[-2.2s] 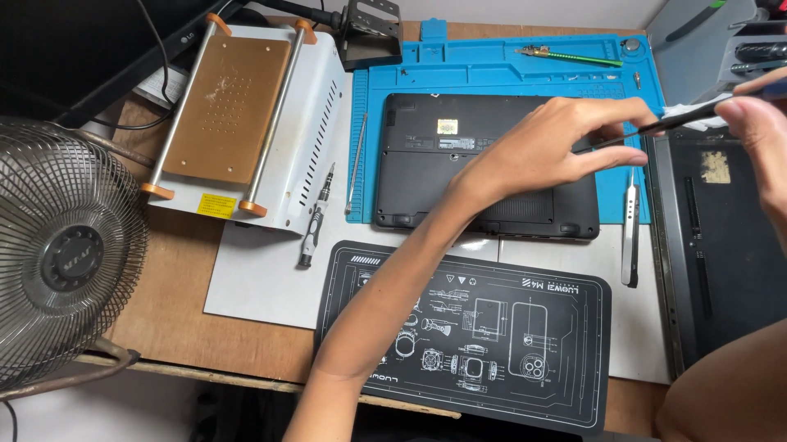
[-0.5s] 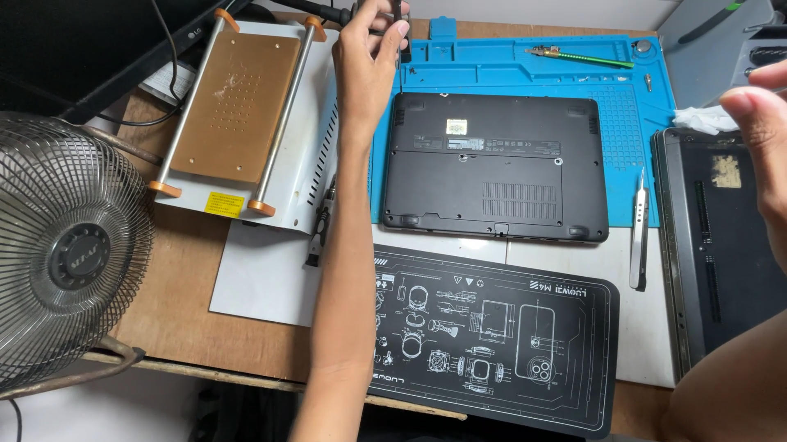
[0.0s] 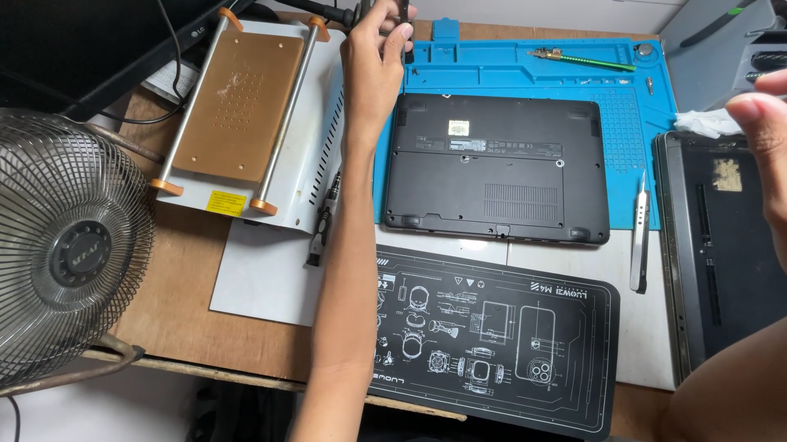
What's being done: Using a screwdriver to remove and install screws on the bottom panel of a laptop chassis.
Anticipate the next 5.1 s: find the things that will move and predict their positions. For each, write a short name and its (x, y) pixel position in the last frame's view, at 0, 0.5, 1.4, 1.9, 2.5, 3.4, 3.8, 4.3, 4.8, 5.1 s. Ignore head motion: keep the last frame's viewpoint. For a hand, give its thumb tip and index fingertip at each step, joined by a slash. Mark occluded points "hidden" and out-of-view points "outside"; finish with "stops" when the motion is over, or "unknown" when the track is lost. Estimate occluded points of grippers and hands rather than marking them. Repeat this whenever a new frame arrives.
black precision screwdriver: (406, 47) (409, 46) (400, 38) (406, 23) stops
left hand: (404, 27)/(415, 17) (408, 27)/(416, 25) (398, 37)/(417, 23) (408, 28)/(409, 27) (415, 33)/(415, 29) (417, 36)/(420, 21) (417, 38)/(420, 25) (417, 35)/(419, 28) (412, 35)/(417, 22) (410, 34)/(420, 28)

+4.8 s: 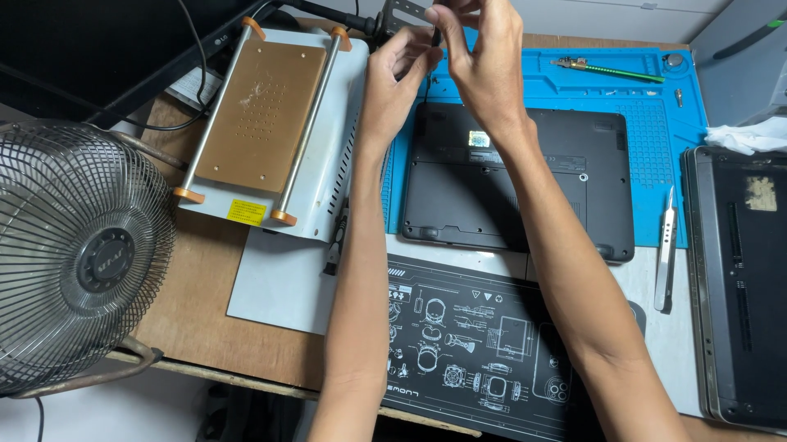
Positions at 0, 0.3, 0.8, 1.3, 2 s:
black precision screwdriver: (434, 42) (433, 42) (476, 60) (612, 46) (603, 45)
left hand: (437, 49)/(443, 36) (435, 48)/(446, 42) (473, 67)/(482, 68) (502, 68)/(517, 53) (503, 73)/(514, 64)
right hand: (433, 11)/outside (429, 15)/(438, 2) (485, 29)/(498, 44) (643, 29)/(617, 32) (636, 16)/(629, 28)

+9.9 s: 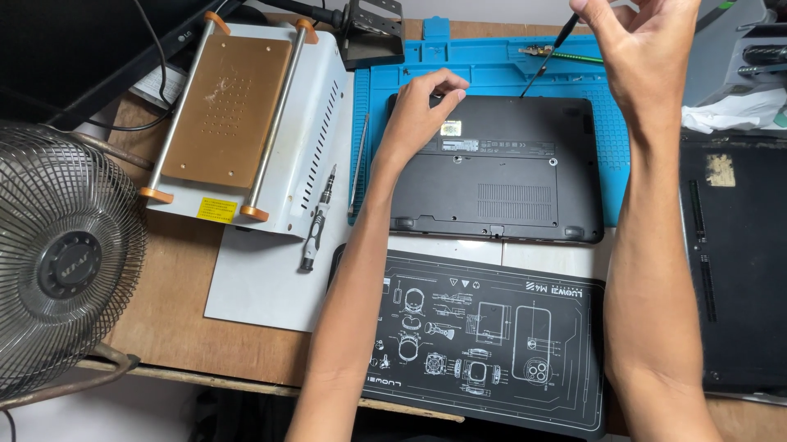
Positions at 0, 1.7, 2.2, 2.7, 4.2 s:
black precision screwdriver: (563, 34) (543, 25) (529, 27) (550, 26) (522, 143)
left hand: (463, 91)/(471, 91) (481, 102)/(479, 105) (477, 99)/(475, 107) (469, 72)/(474, 78) (459, 86)/(459, 95)
right hand: outside outside outside outside (552, 113)/(613, 79)

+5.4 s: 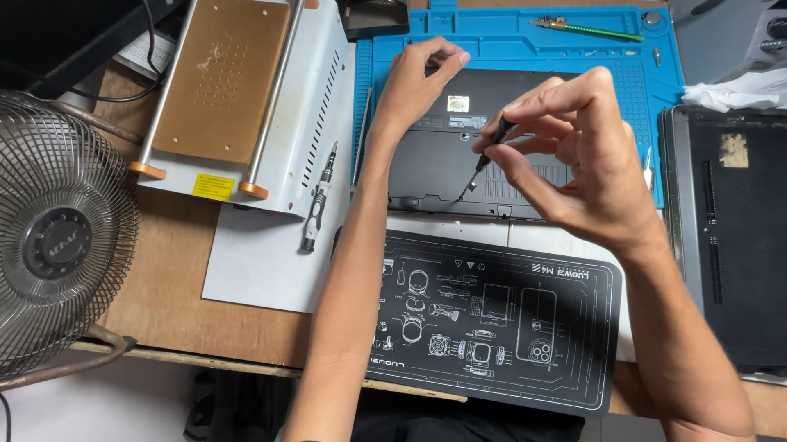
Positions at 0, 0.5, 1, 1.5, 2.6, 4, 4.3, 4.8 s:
right hand: (495, 153)/(526, 116) (491, 156)/(526, 119) (497, 163)/(525, 134) (501, 154)/(521, 131) (500, 160)/(525, 131) (499, 154)/(523, 137) stops

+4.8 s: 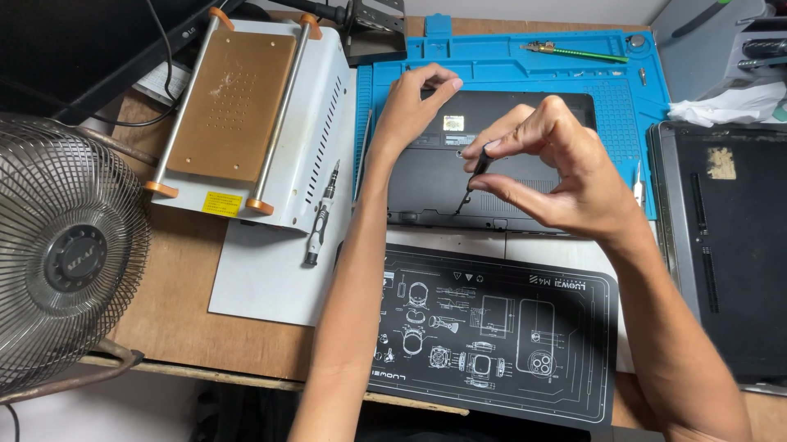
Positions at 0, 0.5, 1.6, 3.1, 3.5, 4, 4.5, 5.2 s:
black precision screwdriver: (478, 171) (479, 159) (504, 67) (455, 32) stops
left hand: (459, 82)/(460, 89) (445, 76)/(451, 81) (425, 80)/(437, 77) (430, 89)/(440, 88) stops
right hand: (480, 181)/(502, 155) (486, 167)/(504, 129) (525, 48)/(568, 35) outside outside outside outside outside

